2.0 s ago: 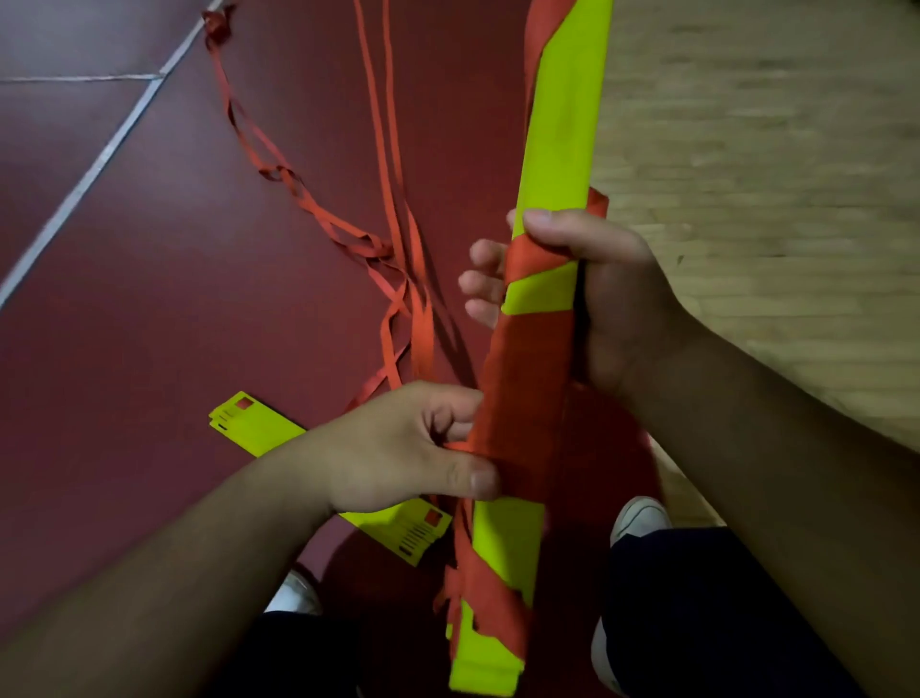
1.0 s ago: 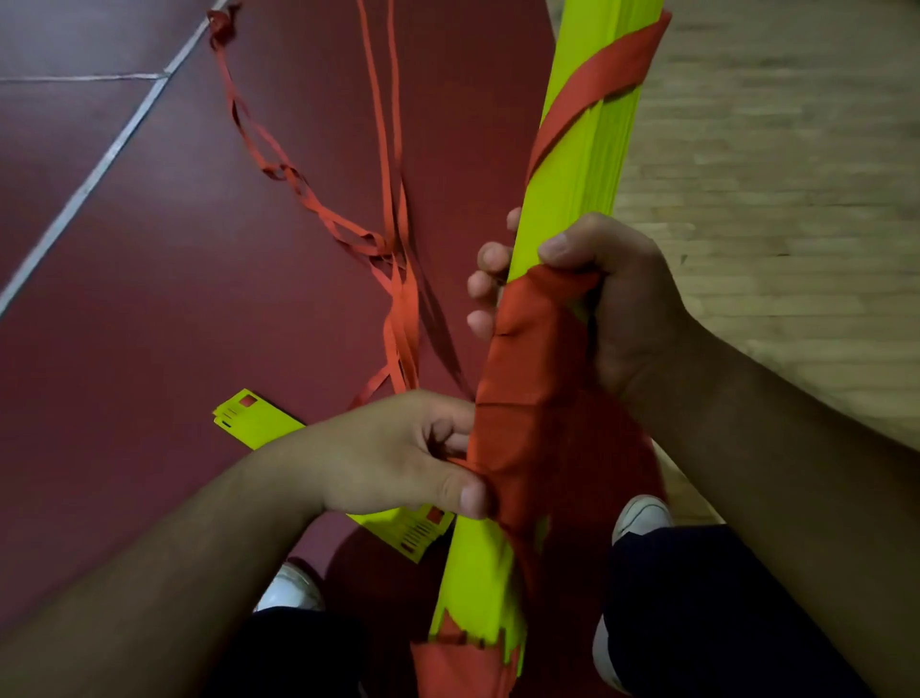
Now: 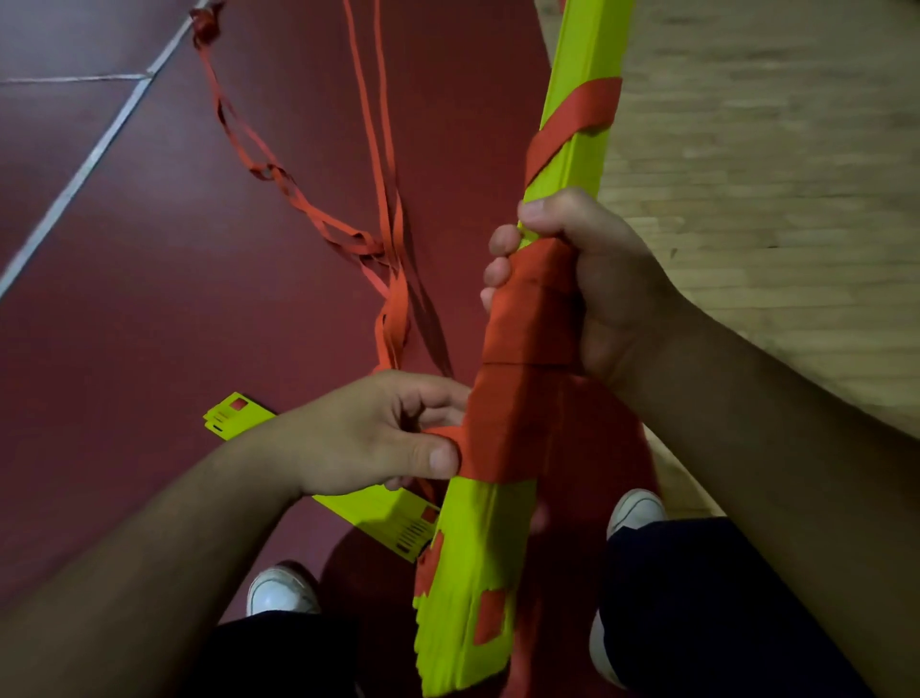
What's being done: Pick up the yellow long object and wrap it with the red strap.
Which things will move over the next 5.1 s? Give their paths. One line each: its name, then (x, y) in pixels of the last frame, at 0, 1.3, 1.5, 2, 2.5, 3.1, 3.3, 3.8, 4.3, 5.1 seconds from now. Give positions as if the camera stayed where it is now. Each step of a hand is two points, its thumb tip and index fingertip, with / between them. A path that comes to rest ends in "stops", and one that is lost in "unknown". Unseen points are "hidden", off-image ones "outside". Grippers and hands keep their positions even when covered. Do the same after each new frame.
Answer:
bundle of long yellow slats: (535, 309) (522, 291) (514, 293) (510, 292) (530, 298) (528, 268) (538, 287) (535, 294) (536, 289) (499, 299)
long red strap: (503, 410) (491, 414) (483, 409) (474, 386) (499, 413) (492, 383) (498, 394) (503, 416) (498, 376) (479, 413)
left hand: (466, 446)/(510, 425) (473, 475)/(434, 460) (463, 466)/(411, 447) (506, 477)/(488, 475) (470, 501)/(500, 447) (492, 473)/(461, 461) (512, 478)/(453, 455) (479, 502)/(505, 461) (508, 487)/(508, 447) (484, 491)/(465, 484)
right hand: (507, 213)/(520, 222) (461, 275)/(492, 253) (457, 280)/(475, 274) (504, 205)/(472, 229) (479, 275)/(506, 245) (497, 198)/(495, 216) (479, 235)/(508, 257) (510, 242)/(503, 226) (527, 193)/(504, 211) (459, 274)/(472, 267)

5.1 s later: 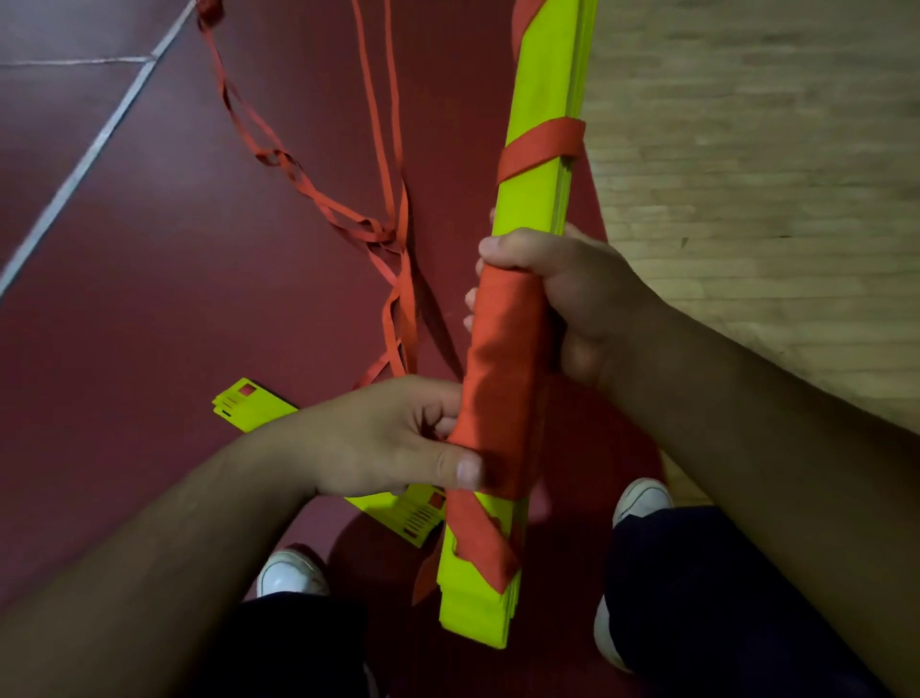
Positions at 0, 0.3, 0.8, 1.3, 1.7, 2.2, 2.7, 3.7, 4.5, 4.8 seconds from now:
bundle of long yellow slats: (517, 281) (532, 265) (550, 277) (547, 267) (529, 289) (543, 246) (534, 279) (541, 261) (548, 267) (513, 279)
long red strap: (496, 396) (496, 366) (515, 377) (511, 350) (506, 372) (508, 347) (511, 370) (507, 383) (514, 360) (489, 356)
left hand: (503, 471)/(480, 466) (526, 445)/(493, 444) (507, 435)/(502, 415) (487, 411)/(521, 441) (498, 412)/(457, 436) (485, 410)/(476, 437) (476, 393)/(436, 429) (434, 419)/(467, 361) (495, 443)/(480, 482) (519, 443)/(461, 442)
right hand: (476, 256)/(490, 248) (490, 186)/(509, 218) (518, 237)/(531, 238) (535, 200)/(527, 187) (498, 249)/(501, 253) (527, 197)/(523, 192) (510, 242)/(521, 249) (503, 235)/(523, 237) (555, 210)/(503, 188) (510, 200)/(512, 239)

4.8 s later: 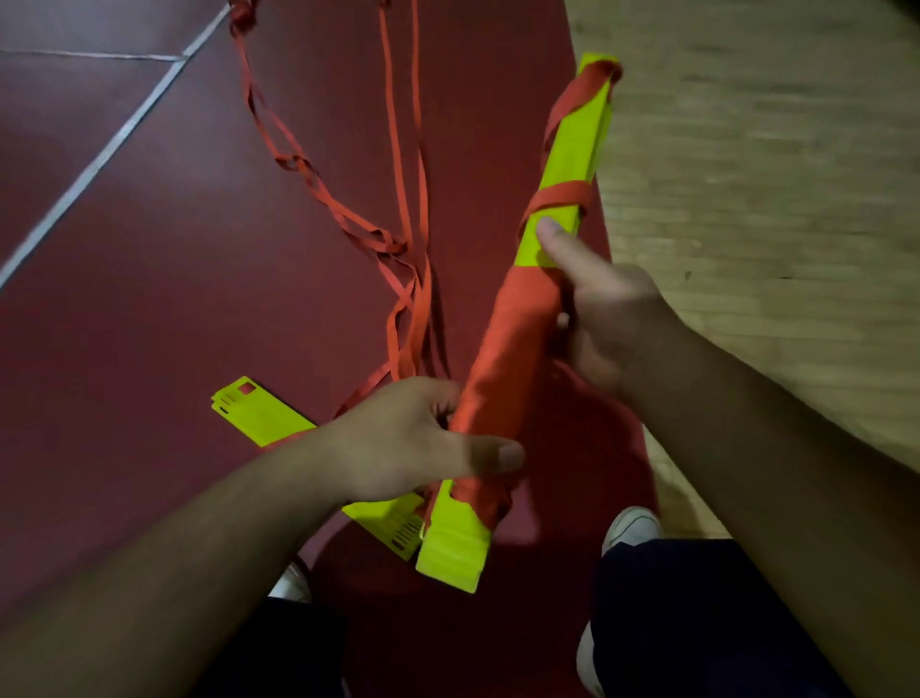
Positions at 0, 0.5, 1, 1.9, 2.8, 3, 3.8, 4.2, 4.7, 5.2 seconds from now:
bundle of long yellow slats: (529, 302) (549, 306) (455, 317) (474, 319) (467, 299) (434, 306) (417, 294) (428, 298) (459, 285) (389, 312)
long red strap: (500, 374) (511, 372) (429, 361) (447, 296) (410, 236) (376, 243) (348, 224) (352, 222) (375, 216) (307, 235)
left hand: (524, 462)/(467, 457) (512, 431)/(503, 457) (456, 418)/(396, 431) (332, 290)/(312, 363) (439, 284)/(430, 290) (435, 250)/(407, 268) (285, 162)/(313, 248) (278, 184)/(311, 267) (344, 330)/(379, 284) (359, 242)/(358, 291)
right hand: (530, 226)/(529, 263) (539, 265)/(537, 275) (516, 352)/(490, 240) (465, 354)/(492, 340) (417, 328)/(461, 297) (416, 349)/(458, 300) (446, 393)/(450, 358) (446, 370)/(465, 346) (445, 346)/(484, 330) (386, 400)/(427, 332)

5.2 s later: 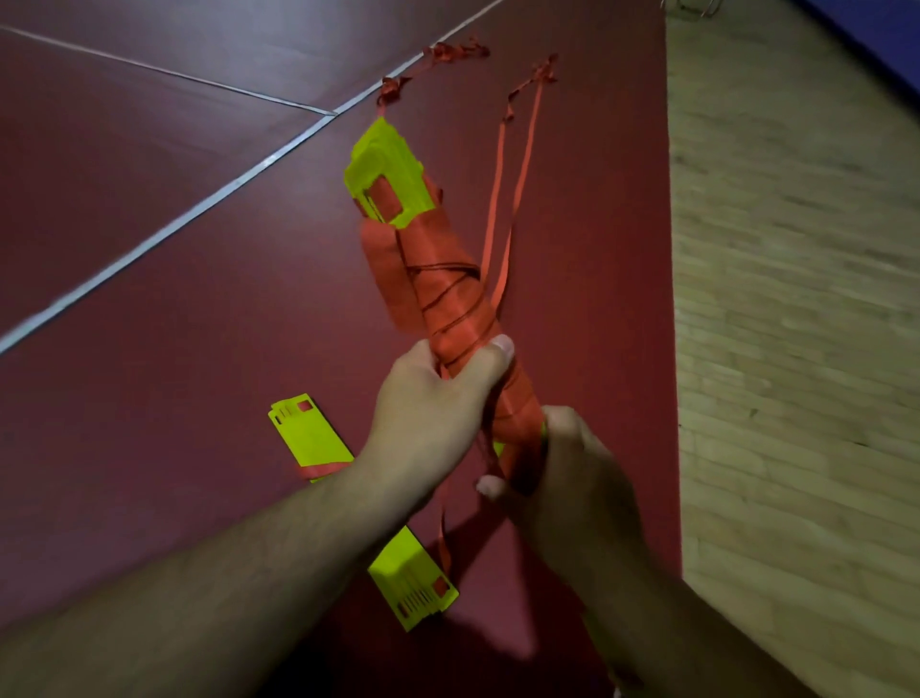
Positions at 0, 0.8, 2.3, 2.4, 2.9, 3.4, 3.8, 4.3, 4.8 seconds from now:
bundle of long yellow slats: (503, 396) (525, 334) (552, 313) (545, 313) (486, 356) (489, 341) (497, 327) (489, 330) (485, 329)
long red strap: (460, 317) (468, 264) (515, 243) (512, 244) (443, 279) (448, 259) (458, 258) (448, 263) (437, 261)
left hand: (503, 334)/(487, 374) (479, 310)/(461, 351) (414, 364)/(484, 341) (440, 374)/(500, 351) (504, 346)/(480, 386) (488, 314)/(469, 366) (477, 333)/(455, 383) (536, 369)/(494, 411) (487, 337)/(460, 381)
right hand: (473, 474)/(525, 420) (552, 434)/(582, 405) (545, 454)/(575, 451) (541, 445)/(583, 441) (502, 471)/(540, 424) (512, 506)/(515, 477) (527, 458)/(551, 445) (515, 462)/(555, 422) (532, 504)/(537, 462)

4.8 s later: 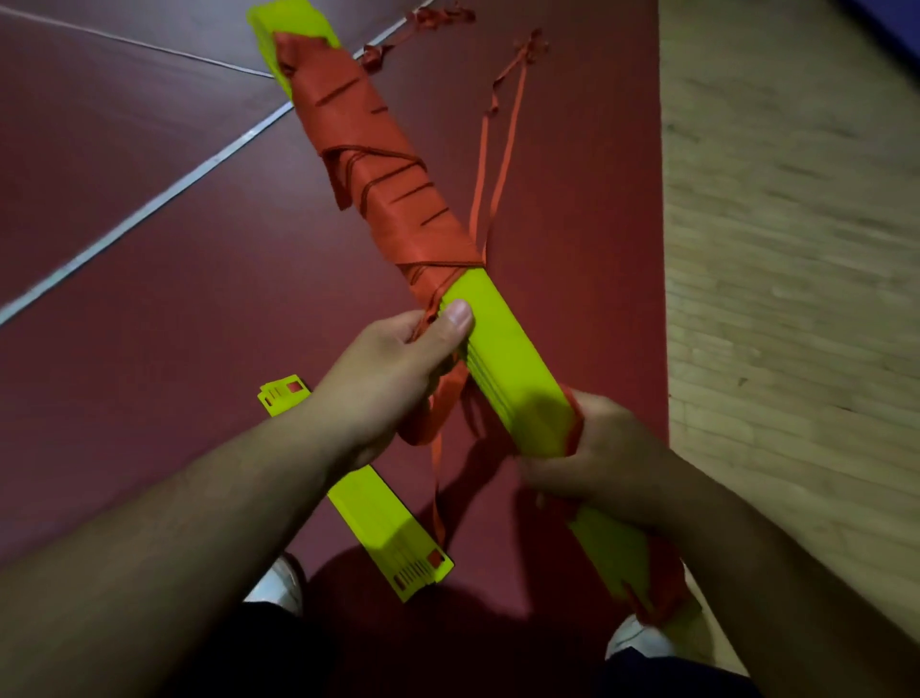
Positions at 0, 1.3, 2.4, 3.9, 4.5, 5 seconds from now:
bundle of long yellow slats: (467, 295) (477, 282) (457, 299) (482, 275) (429, 324) (470, 309)
long red strap: (414, 223) (424, 218) (406, 236) (429, 213) (374, 242) (422, 218)
left hand: (469, 302)/(442, 348) (432, 310)/(455, 355) (460, 315)/(457, 330) (459, 318)/(465, 355) (432, 296)/(425, 362) (433, 342)/(437, 362)
right hand: (519, 471)/(524, 430) (543, 437)/(561, 401) (521, 461)/(525, 425) (527, 432)/(564, 405) (457, 461)/(499, 429) (507, 476)/(506, 434)

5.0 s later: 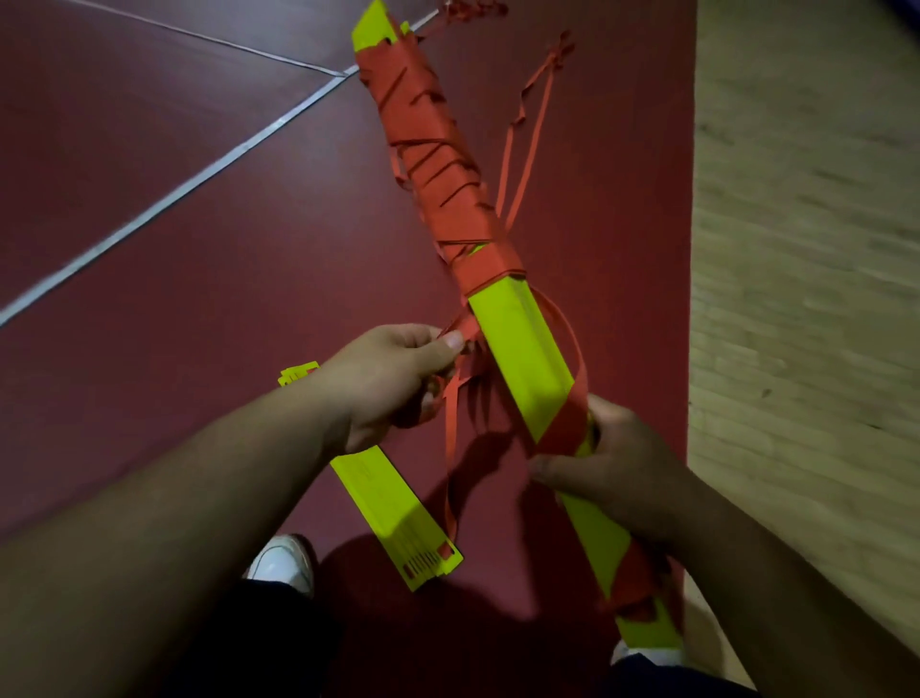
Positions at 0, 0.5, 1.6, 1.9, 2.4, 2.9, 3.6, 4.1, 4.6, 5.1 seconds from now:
bundle of long yellow slats: (500, 302) (487, 301) (498, 294) (493, 292) (458, 308) (484, 293) (492, 284) (458, 295) (485, 290) (487, 261)
long red strap: (457, 209) (433, 221) (443, 216) (439, 213) (402, 234) (430, 221) (440, 213) (395, 214) (444, 196) (434, 180)
left hand: (461, 334)/(464, 354) (483, 331)/(440, 354) (434, 316)/(441, 360) (483, 305)/(458, 335) (471, 282)/(446, 333) (438, 325)/(456, 356) (436, 341)/(472, 343) (472, 281)/(430, 345) (483, 280)/(473, 332) (439, 337)/(462, 349)
right hand: (530, 471)/(530, 430) (540, 448)/(559, 422) (551, 460)/(573, 444) (542, 449)/(570, 419) (524, 498)/(524, 455) (560, 461)/(564, 436) (544, 439)/(574, 413) (518, 448)/(539, 402) (528, 516)/(519, 482) (555, 428)/(574, 407)

